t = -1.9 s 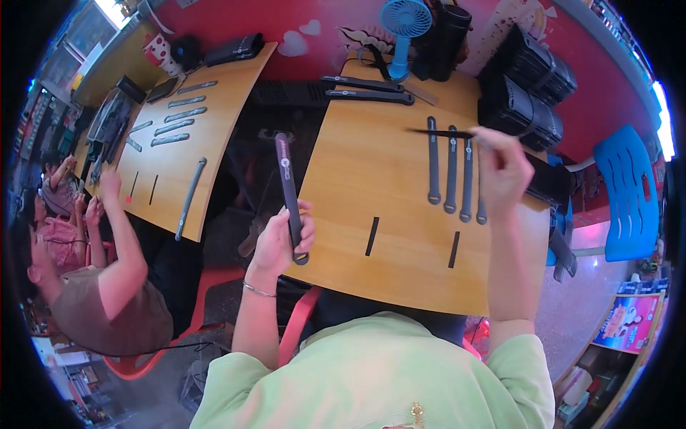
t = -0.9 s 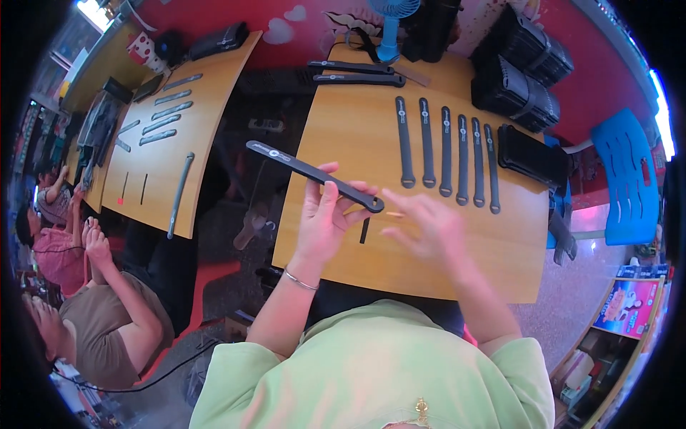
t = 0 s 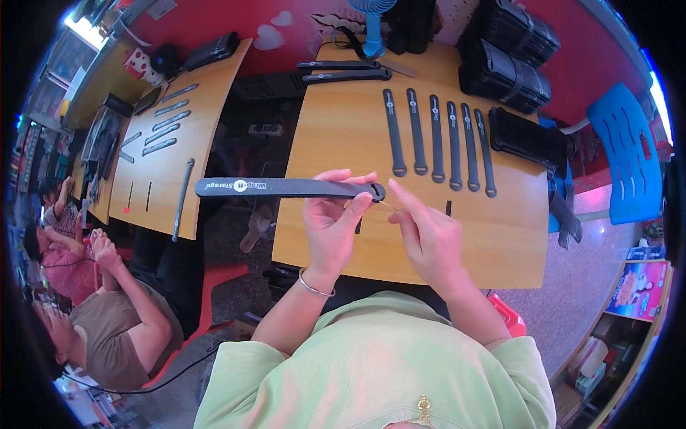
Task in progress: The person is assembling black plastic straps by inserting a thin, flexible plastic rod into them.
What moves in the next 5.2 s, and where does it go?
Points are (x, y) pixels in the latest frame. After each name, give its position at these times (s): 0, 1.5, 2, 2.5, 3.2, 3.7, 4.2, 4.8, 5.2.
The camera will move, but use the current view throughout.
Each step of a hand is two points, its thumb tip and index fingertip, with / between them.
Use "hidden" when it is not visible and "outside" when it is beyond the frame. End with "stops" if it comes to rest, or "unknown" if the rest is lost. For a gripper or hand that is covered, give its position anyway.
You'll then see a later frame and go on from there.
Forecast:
black strap with white logo: (292, 188) (298, 220) (305, 210) (315, 226) (314, 214) (294, 186) (328, 127) (321, 130) (361, 158)
thin wooden stick: (390, 207) (366, 186) (364, 178) (364, 180) (370, 173) (359, 170) (363, 166) (369, 161) (379, 174)
left hand: (370, 194)/(351, 167) (361, 182)/(346, 165) (358, 174)/(344, 161) (363, 181)/(345, 172) (368, 179)/(356, 166) (369, 172)/(362, 161) (382, 181)/(371, 181) (372, 189)/(367, 193) (373, 207)/(373, 191)
right hand: (407, 213)/(398, 181) (380, 195)/(381, 197) (377, 186)/(378, 187) (376, 187)/(377, 190) (381, 182)/(385, 174) (383, 178)/(374, 161) (389, 186)/(381, 175) (405, 170)/(392, 155) (413, 193)/(394, 172)

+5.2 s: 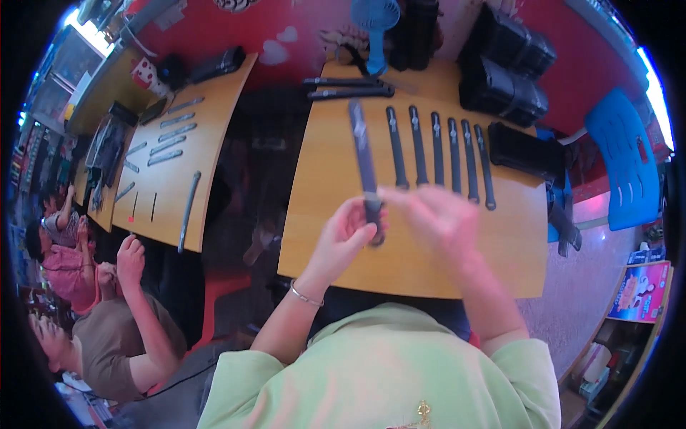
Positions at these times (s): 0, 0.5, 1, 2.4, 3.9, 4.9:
black strap with white logo: hidden (360, 215) (372, 220) (367, 145) stops
black strap with white logo: (366, 174) (352, 198) (361, 200) (296, 193) (310, 191) (314, 216)
thin wooden stick: (384, 190) (397, 206) (376, 221) (362, 173) (389, 217) (392, 201)
left hand: (377, 221)/(377, 206) (364, 209)/(374, 194) (378, 221)/(388, 205) (296, 201)/(319, 189) (358, 194)/(355, 187) (376, 191)/(364, 174)
right hand: (416, 208)/(398, 188) (398, 228)/(394, 196) (383, 223)/(370, 215) (368, 195)/(373, 167) (405, 228)/(396, 198) (404, 211)/(402, 199)

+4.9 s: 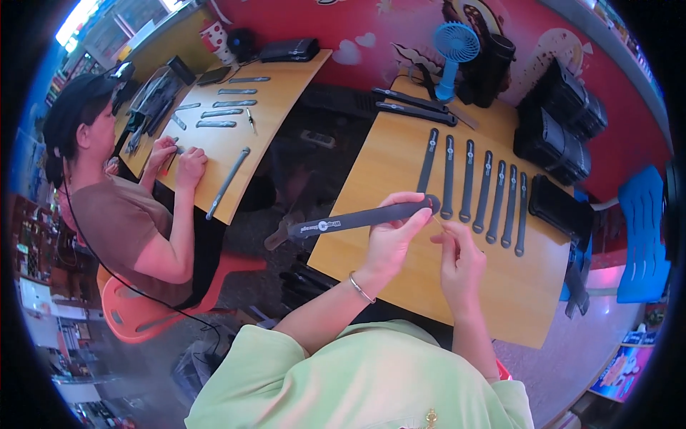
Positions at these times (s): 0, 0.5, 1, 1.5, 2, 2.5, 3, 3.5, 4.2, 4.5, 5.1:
black strap with white logo: hidden hidden hidden hidden hidden hidden hidden (435, 205) (411, 220) (439, 200) (428, 132)
black strap with white logo: (364, 218) (372, 225) (388, 224) (391, 252) (359, 228) (390, 174) (395, 172) (432, 221) (409, 219) (414, 233) (324, 200)
thin wooden stick: (438, 223) (446, 219) (438, 222) (429, 225) (420, 228) (426, 221) (432, 214) (456, 201) (430, 232) (456, 173) (413, 174)
left hand: (428, 211)/(421, 192) (437, 210)/(429, 193) (448, 216)/(444, 206) (446, 220)/(448, 229) (426, 227)/(413, 242) (437, 231)/(430, 229) (429, 238)/(415, 241) (431, 264)/(428, 256) (418, 217)/(430, 214) (416, 241)/(424, 245) (324, 201)/(350, 208)
right hand: (446, 235)/(448, 224) (448, 227)/(447, 227) (458, 222)/(461, 205) (455, 228)/(458, 207) (446, 236)/(438, 219) (445, 233)/(443, 219) (453, 226)/(450, 215) (485, 222)/(479, 203) (428, 234)/(425, 214) (455, 176)/(451, 172) (431, 139)/(425, 124)

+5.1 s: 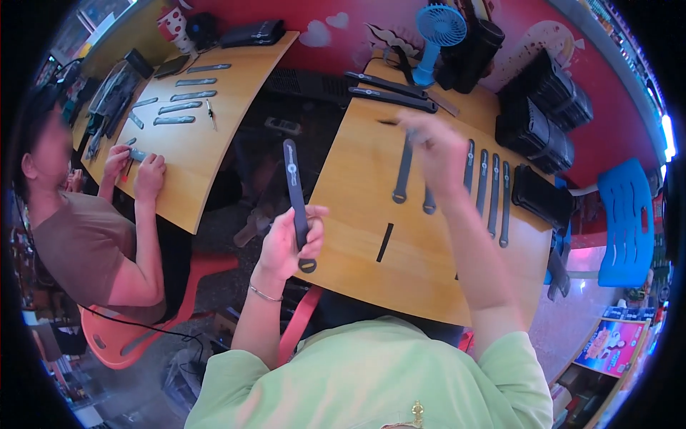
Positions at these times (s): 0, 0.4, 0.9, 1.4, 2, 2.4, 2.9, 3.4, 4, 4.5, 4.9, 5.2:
black strap with white logo: (405, 163) (374, 152) (409, 158) stops
black strap with white logo: (413, 124) (374, 152) stops
black strap with white logo: (297, 204) (311, 190) (352, 181) (384, 207) (383, 212) (381, 212) (375, 215) (364, 219) (367, 215) (357, 233) (353, 224) (357, 209)
thin wooden stick: (393, 169) (366, 169) (421, 226) (428, 233) (437, 243) (433, 241) (429, 233) (423, 226) (424, 216) (418, 215) (412, 210) (413, 216)
left hand: (297, 205)/(327, 211) (312, 197)/(333, 185) (369, 190)/(383, 172) (424, 226)/(425, 217) (417, 215)/(417, 213) (420, 218)/(417, 212) (416, 216)/(414, 213) (415, 213)/(407, 214) (416, 212)/(414, 214) (417, 214)/(417, 223) (415, 212)/(418, 219) (413, 214)/(409, 228)
right hand: (415, 132)/(410, 115) (389, 173)/(376, 164) (403, 224)/(407, 214) (461, 237)/(463, 217) (450, 252)/(451, 244) (446, 249)/(448, 241) (442, 246)/(447, 238) (431, 235)/(432, 229) (427, 228)/(427, 225) (435, 224)/(443, 198) (438, 219)/(431, 201) (437, 225)/(430, 205)

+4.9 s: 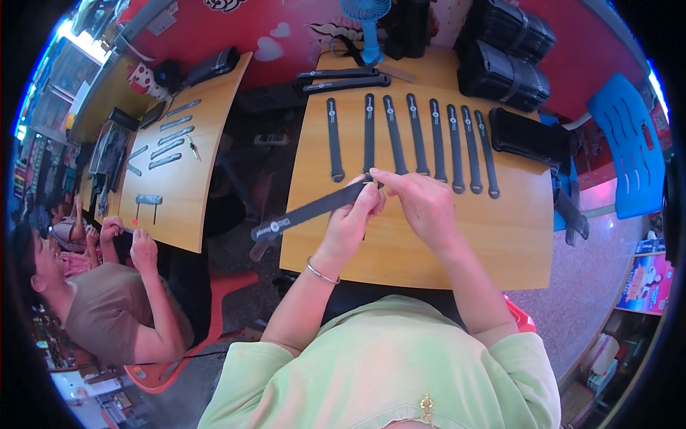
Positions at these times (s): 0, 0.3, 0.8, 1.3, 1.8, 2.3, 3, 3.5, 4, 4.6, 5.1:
black strap with white logo: hidden hidden hidden hidden (341, 184) (365, 188) (368, 178) (363, 188) (427, 215) (534, 231) (582, 243)
black strap with white logo: (316, 209) (316, 194) (338, 159) (338, 184) (367, 197) (355, 183) (367, 169) (363, 175) (424, 198) (477, 252) (455, 257)
thin wooden stick: (370, 182) (371, 187) (377, 186) (382, 175) (387, 177) (393, 211) (481, 196) (514, 171) hidden hidden (526, 184)
left hand: (373, 183)/(380, 189) (372, 186)/(372, 200) (390, 194)/(386, 197) (395, 216)/(380, 222) (376, 210)/(390, 192) (386, 205)/(381, 170) (380, 202)/(392, 180) (368, 208)/(384, 187) (426, 228)/(432, 216) (463, 268)/(458, 264) (428, 262)/(429, 257)
right hand: (402, 185)/(384, 168) (402, 191)/(383, 172) (398, 194)/(394, 182) (409, 175)/(404, 167) (426, 185)/(410, 171) (421, 218)/(419, 208) (491, 203)/(489, 198) (525, 175)/(529, 164) (422, 231)/(411, 211) (571, 213)/(560, 212) (605, 253)/(596, 243)

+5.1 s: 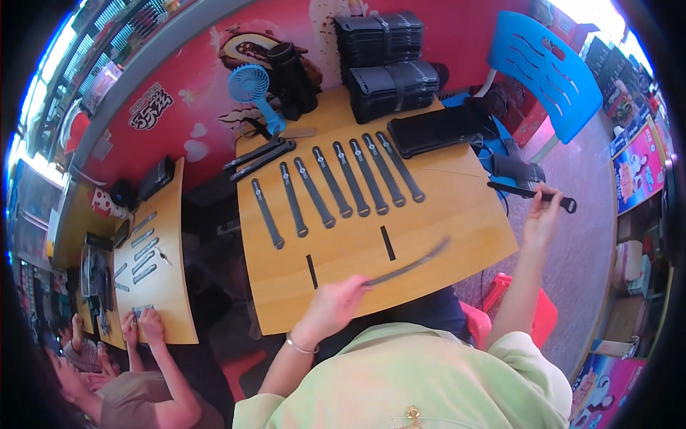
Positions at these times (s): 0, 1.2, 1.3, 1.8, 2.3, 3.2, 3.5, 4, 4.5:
black strap with white logo: (532, 194) (470, 214) (470, 214) (470, 214) (470, 214) (470, 214) (470, 214) (470, 214) (477, 233)
black strap with white logo: (394, 273) (348, 261) (345, 256) (343, 243) stops
left hand: (370, 287)/(371, 283) (324, 274)/(329, 268) (318, 269)/(322, 261) (311, 255)/(308, 248) (313, 254)/(310, 247) (313, 252)/(309, 246) (311, 252)/(308, 246) (312, 251)/(308, 245) (334, 268)/(333, 264)
right hand: (561, 188)/(546, 186) (399, 247)/(389, 241) (397, 241)/(389, 237) (394, 224)/(394, 217) (396, 223)/(400, 216) (394, 225)/(400, 217) (393, 225)/(398, 217) (397, 224)/(404, 214) (474, 237)/(474, 223)

